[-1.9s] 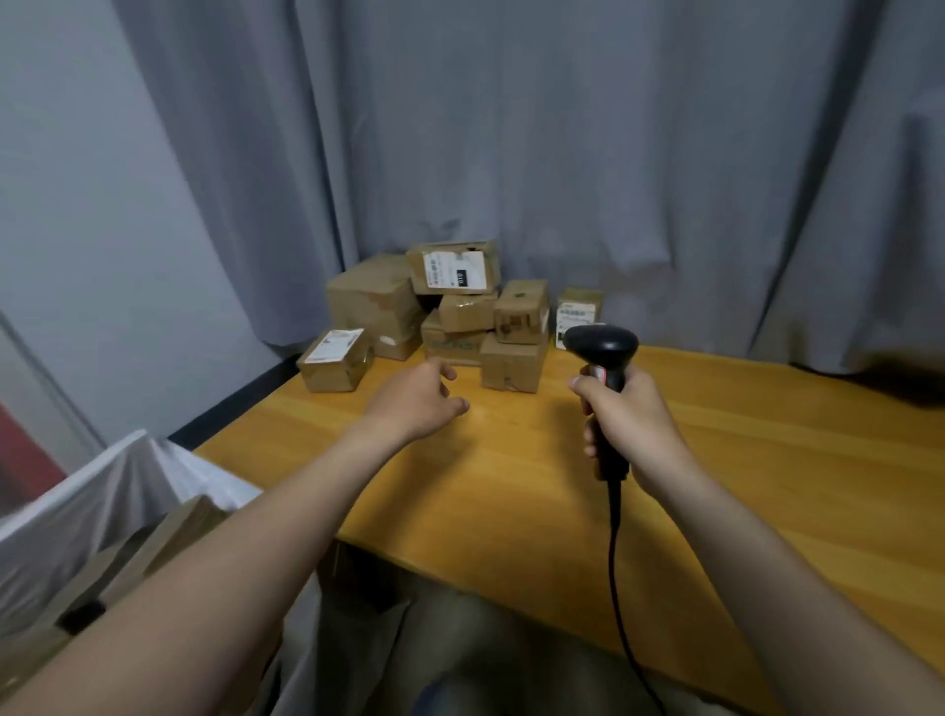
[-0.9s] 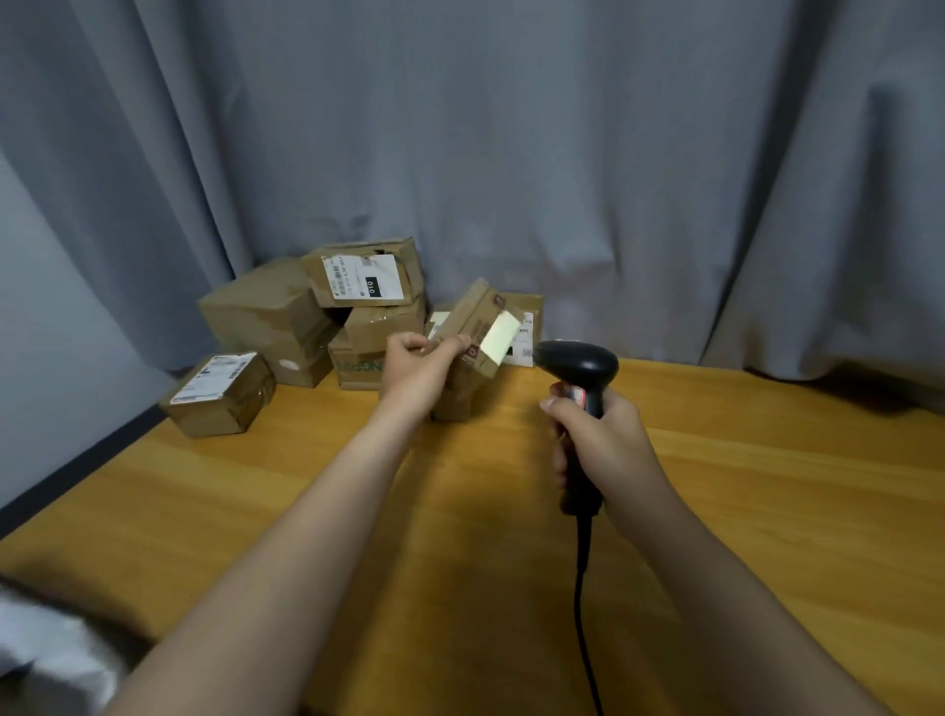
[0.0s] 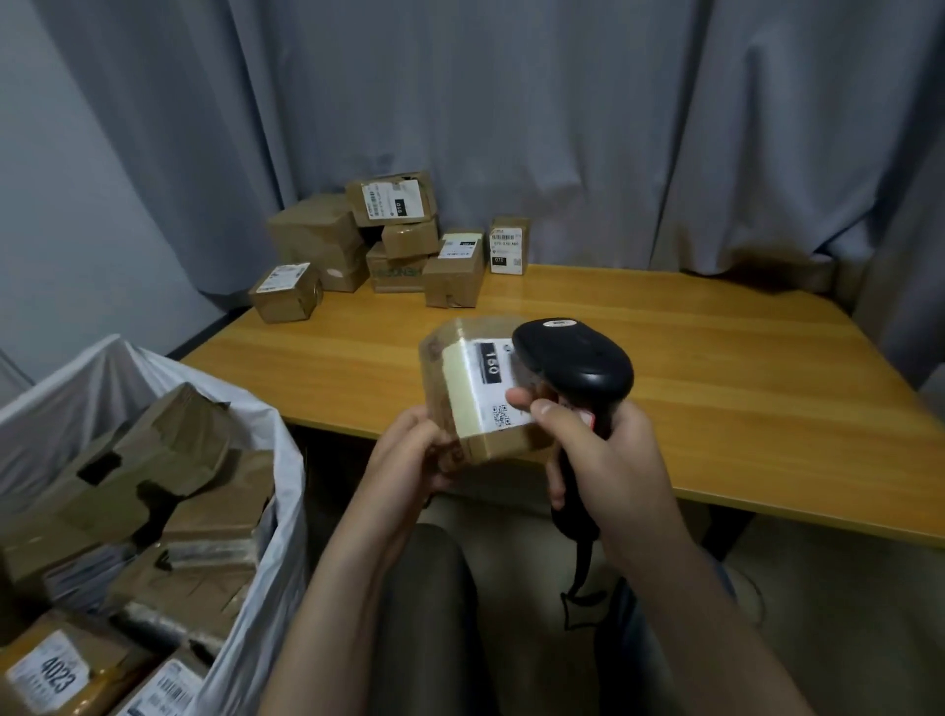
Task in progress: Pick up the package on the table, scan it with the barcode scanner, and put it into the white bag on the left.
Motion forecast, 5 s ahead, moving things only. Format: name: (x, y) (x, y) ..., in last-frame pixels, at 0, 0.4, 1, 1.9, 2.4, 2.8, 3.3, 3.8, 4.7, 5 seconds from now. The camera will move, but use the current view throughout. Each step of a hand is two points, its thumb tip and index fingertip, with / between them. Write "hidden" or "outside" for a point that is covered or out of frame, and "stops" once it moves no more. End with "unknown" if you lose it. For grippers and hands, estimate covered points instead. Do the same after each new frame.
black barcode scanner: (576, 399) (530, 442) (542, 433) (539, 411) (468, 467) (471, 434) (400, 413) (319, 435) (330, 443) (382, 392)
small cardboard box with red print and 150 label: (480, 390) (436, 451) (409, 452) (362, 443) (286, 437) (288, 441) (161, 457) outside (112, 643) (120, 593)
left hand: (448, 434)/(458, 418) (445, 462)/(430, 433) (421, 472)/(364, 397) (339, 431)/(325, 443) (269, 435)/(271, 445) (273, 438)/(274, 448) (172, 437)/(120, 456) (37, 588)/outside (138, 580)/(115, 580) (218, 463)/(201, 444)
right hand: (528, 404)/(528, 400) (487, 455)/(487, 454) (501, 439)/(506, 435) (499, 419)/(501, 428) (440, 493)/(479, 529) (437, 455)/(450, 466) (363, 427)/(373, 420) (284, 454)/(296, 450) (299, 462)/(308, 457) (348, 404)/(356, 399)

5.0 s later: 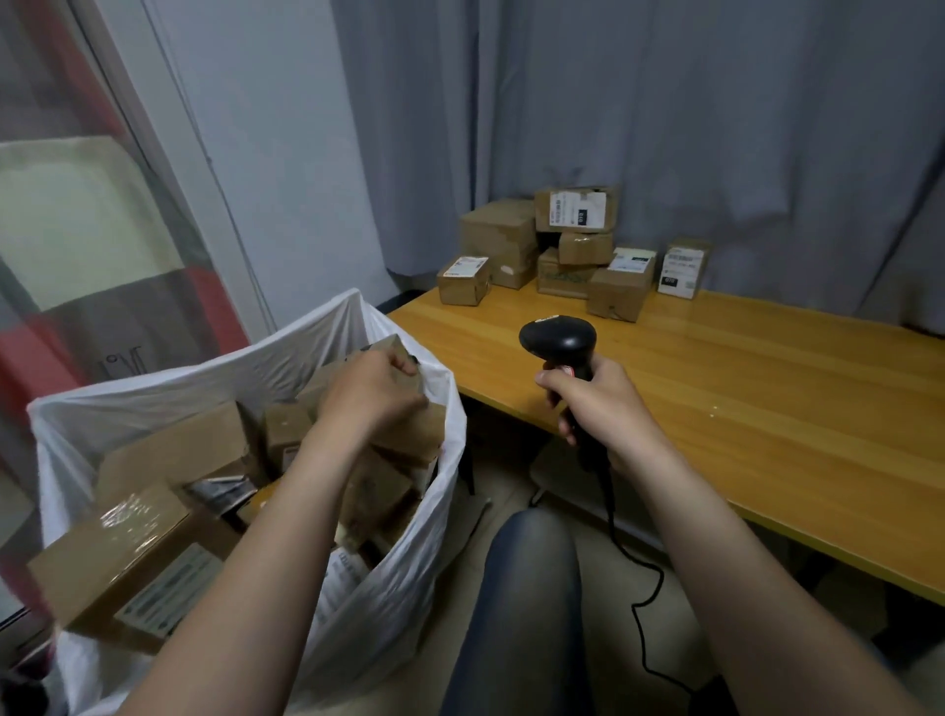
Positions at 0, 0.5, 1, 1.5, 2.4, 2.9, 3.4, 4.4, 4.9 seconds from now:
black barcode scanner: (567, 368) (709, 277) (728, 277) (728, 290) (746, 331) (705, 371) (716, 389) (726, 327) (699, 323)
long cardboard box with 15H label: (622, 283) (622, 283) (622, 283) (634, 281) (609, 402) (620, 410) (635, 402) (559, 311) (534, 305)
left hand: (424, 395)/(416, 377) (583, 308)/(575, 281) (645, 296)/(618, 272) (652, 301)/(633, 285) (544, 349)/(554, 335) (619, 393)/(593, 408) (632, 423)/(595, 415) (584, 349)/(538, 342) (549, 326)/(508, 333)
right hand: (538, 371)/(542, 369) (677, 273)/(680, 277) (702, 272)/(702, 278) (703, 284)/(702, 291) (717, 334)/(719, 337) (679, 379)/(686, 382) (681, 401)/(695, 400) (675, 325)/(696, 358) (654, 318)/(659, 321)

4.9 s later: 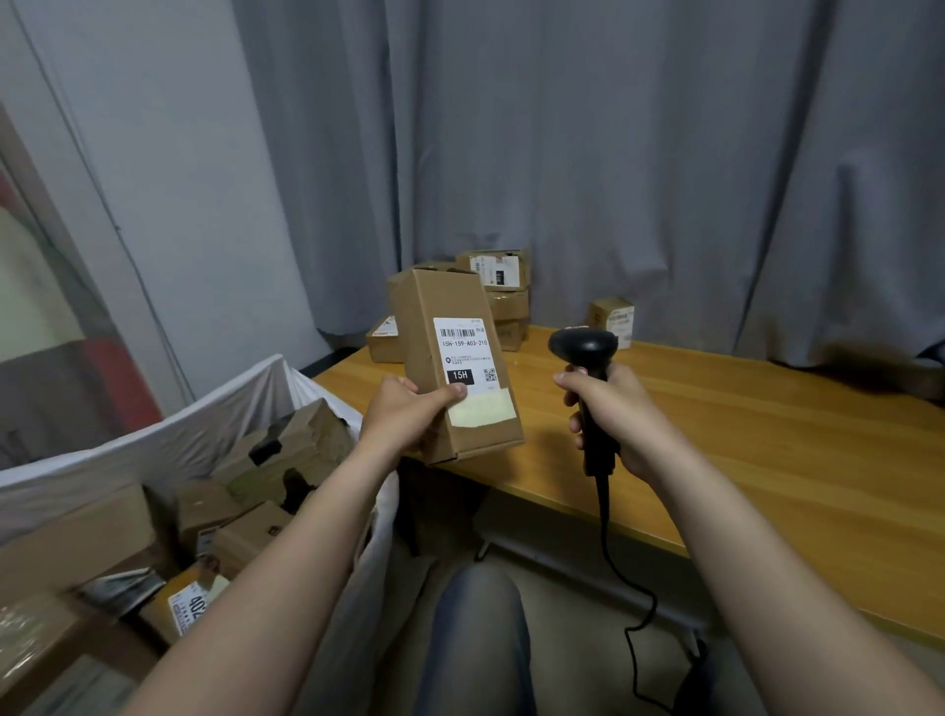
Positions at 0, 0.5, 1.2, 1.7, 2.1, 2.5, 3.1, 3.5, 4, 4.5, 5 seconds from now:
black barcode scanner: (591, 376) (481, 390) (463, 402) (472, 400) (590, 340) (679, 310) (668, 339) (668, 344) (663, 347) (663, 369) (621, 456)
long cardboard box with 15H label: (455, 363) (292, 383) (239, 426) (231, 427) (214, 443) stops
small cardboard box with 070 label and handwriting: (613, 322) (613, 322) (613, 322) (613, 322) (613, 322) (613, 322) (613, 322) (610, 323) (611, 342) (596, 402) (500, 432)
left hand: (465, 385)/(428, 394) (281, 402)/(220, 396) (202, 470)/(202, 465) (250, 423)/(252, 414) (422, 368)/(424, 335) (568, 345)/(559, 315) (619, 353)/(580, 325) (618, 341)/(570, 321) (621, 361)/(599, 352) (597, 427)/(588, 416) (507, 457)/(489, 441)
right hand: (552, 374)/(558, 375) (445, 393)/(453, 394) (428, 408)/(436, 406) (441, 404)/(447, 403) (564, 333)/(566, 344) (657, 300)/(660, 311) (651, 332)/(652, 339) (652, 340)/(653, 347) (646, 343)/(647, 349) (635, 365)/(635, 374) (585, 460)/(595, 480)

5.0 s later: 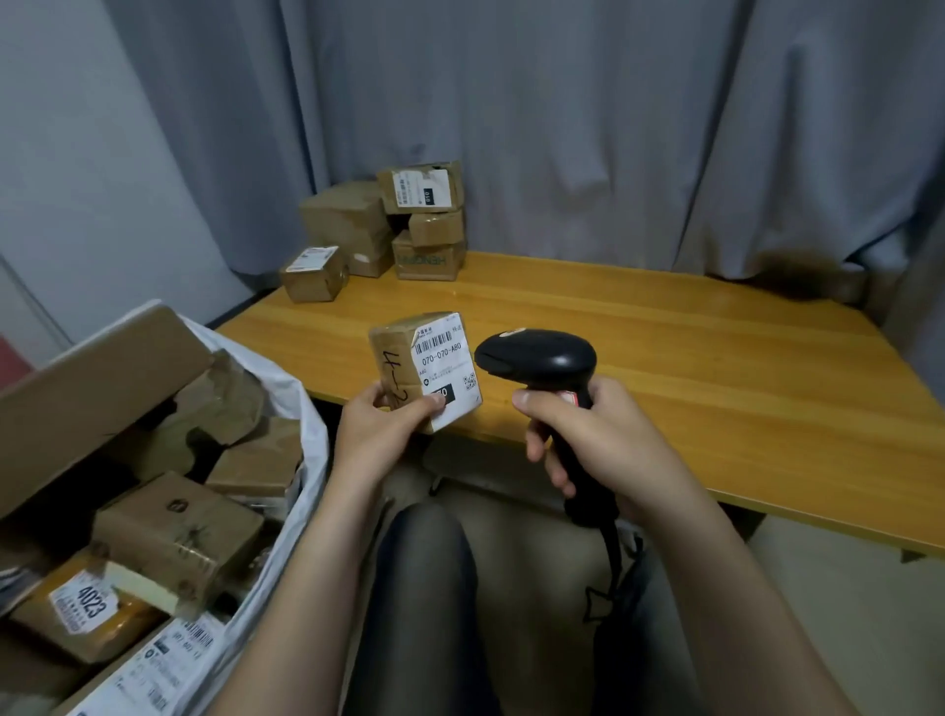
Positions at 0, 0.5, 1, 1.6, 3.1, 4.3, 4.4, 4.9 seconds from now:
black barcode scanner: (554, 387) (528, 408) (526, 382) (356, 412) (320, 440) (504, 203) (505, 197) (500, 239)
small cardboard box with 070 label and handwriting: (427, 371) (400, 389) (373, 394) (89, 538) outside hidden hidden hidden
left hand: (437, 397)/(416, 381) (413, 412)/(395, 399) (389, 423)/(368, 407) (121, 581)/(78, 542) outside/(124, 687) (430, 262)/(418, 234) (438, 252)/(426, 223) (429, 204)/(420, 238)
right hand: (514, 395)/(526, 416) (486, 418)/(501, 438) (486, 384)/(494, 395) (319, 421)/(336, 441) (281, 454)/(299, 467) (473, 197)/(482, 204) (477, 196)/(487, 198) (481, 238)/(488, 241)

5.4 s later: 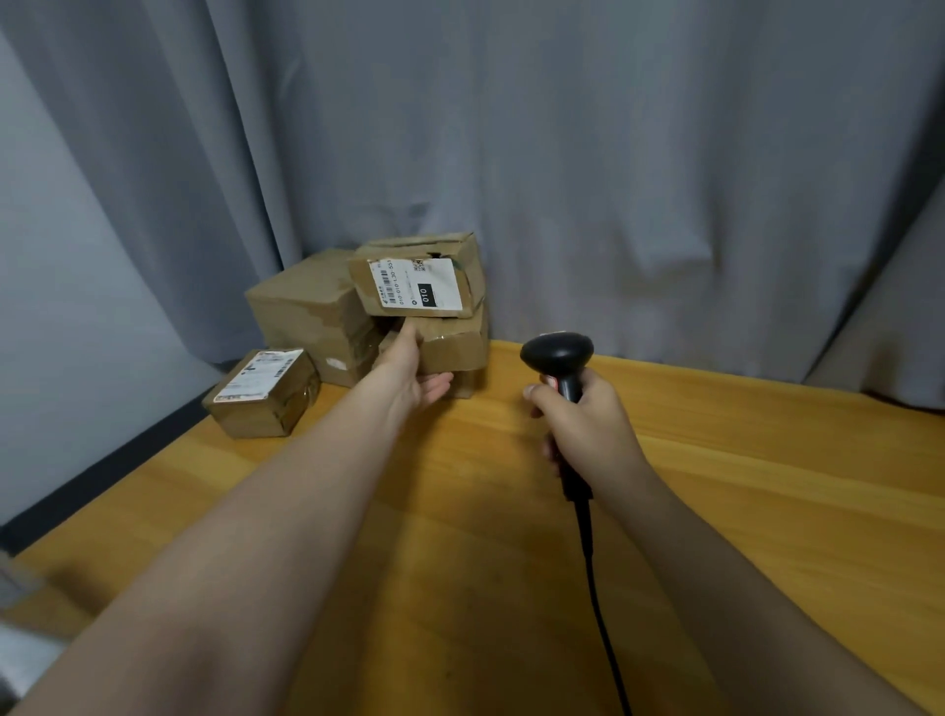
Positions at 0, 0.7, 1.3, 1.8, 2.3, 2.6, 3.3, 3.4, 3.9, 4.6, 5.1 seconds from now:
black barcode scanner: (563, 384) (740, 549) outside outside outside hidden hidden hidden hidden hidden hidden
flat cardboard box with yellow-cornered label: (447, 341) (452, 483) outside outside outside outside outside outside outside outside hidden
left hand: (427, 319)/(430, 350) (415, 459)/(360, 442) outside outside outside outside outside outside outside unknown
right hand: (527, 383)/(539, 386) (671, 553)/(673, 558) outside outside outside unknown

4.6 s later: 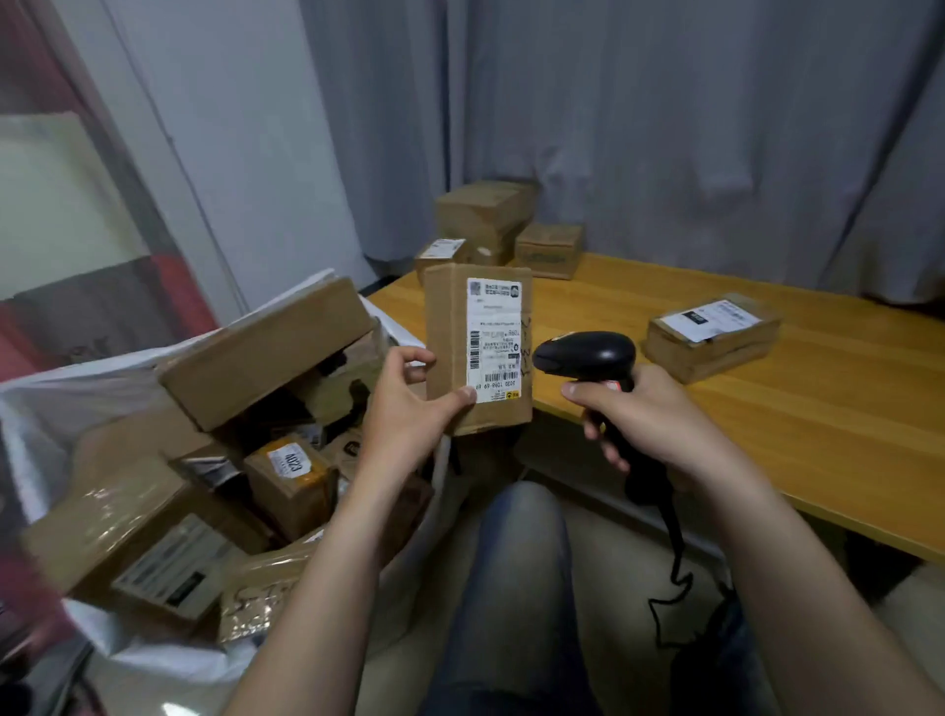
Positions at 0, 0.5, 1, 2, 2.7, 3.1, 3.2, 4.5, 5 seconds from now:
black barcode scanner: (602, 382) (486, 383) (484, 391) (771, 323) (752, 358) (731, 380) (738, 373) (667, 337) (532, 351)
flat cardboard box with yellow-cornered label: (480, 347) (304, 432) (320, 476) (301, 477) stops
worn cardboard box with 010 label: (712, 337) (712, 337) (712, 337) (712, 337) (693, 342) (659, 350) (640, 340) (511, 325) (330, 352)
left hand: (471, 391)/(433, 361) (260, 466)/(255, 427) (291, 463)/(301, 438) (691, 358)/(662, 311) (700, 363)/(675, 359) (660, 380)/(618, 388) (637, 383)/(599, 377) (523, 380)/(463, 328) (322, 401)/(303, 349)
right hand: (563, 386)/(579, 407) (449, 392)/(466, 414) (449, 398)/(460, 417) (734, 311)/(736, 318) (725, 353)/(728, 353) (698, 376)/(702, 381) (702, 364)/(701, 371) (621, 334)/(624, 347) (493, 359)/(497, 365)

